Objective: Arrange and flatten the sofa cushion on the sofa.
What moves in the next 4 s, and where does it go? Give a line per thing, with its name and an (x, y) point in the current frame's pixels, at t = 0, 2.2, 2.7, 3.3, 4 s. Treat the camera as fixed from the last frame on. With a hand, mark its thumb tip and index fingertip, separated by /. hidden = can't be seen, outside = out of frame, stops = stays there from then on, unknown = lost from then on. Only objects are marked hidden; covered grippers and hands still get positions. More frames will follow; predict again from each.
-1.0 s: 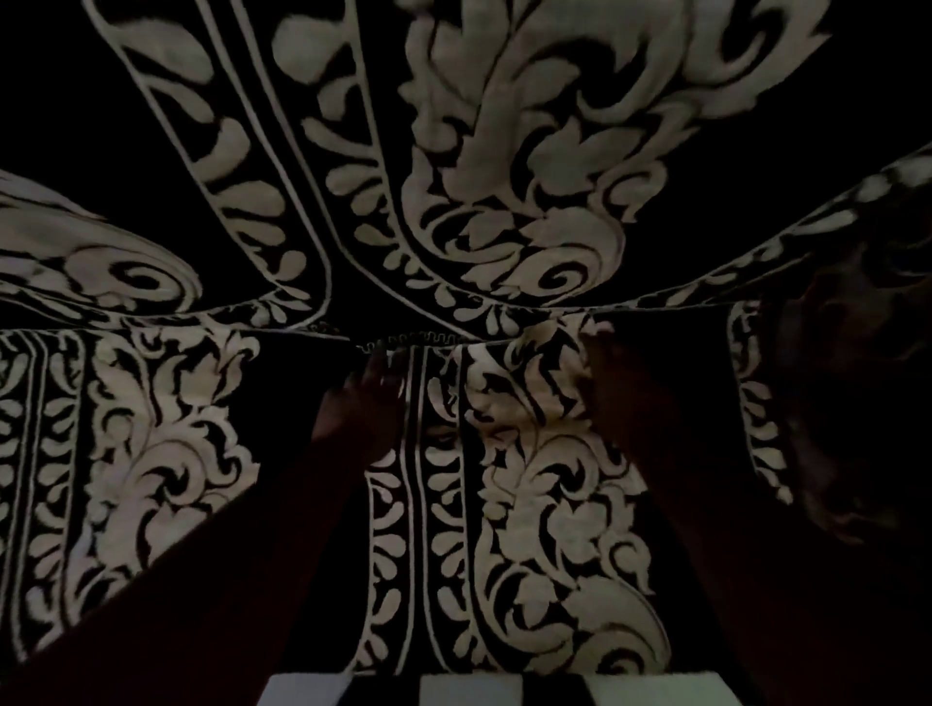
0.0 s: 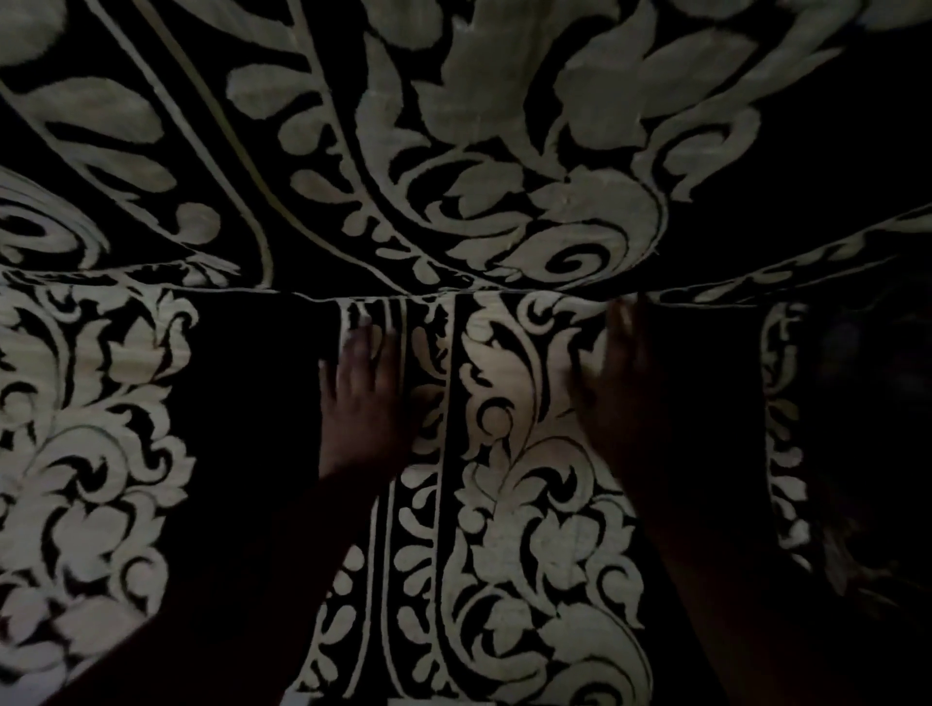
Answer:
black and cream patterned seat cushion cover: (488, 473) (507, 480) (499, 471) (508, 473) (499, 518)
left hand: (428, 389)/(383, 329) (592, 430)/(573, 343) (590, 464)/(576, 398) (559, 591)/(541, 512) (525, 619)/(467, 516)
right hand: (567, 368)/(614, 309) (720, 338)/(773, 304) (683, 388)/(739, 345) (617, 546)/(655, 487) (562, 597)/(598, 538)

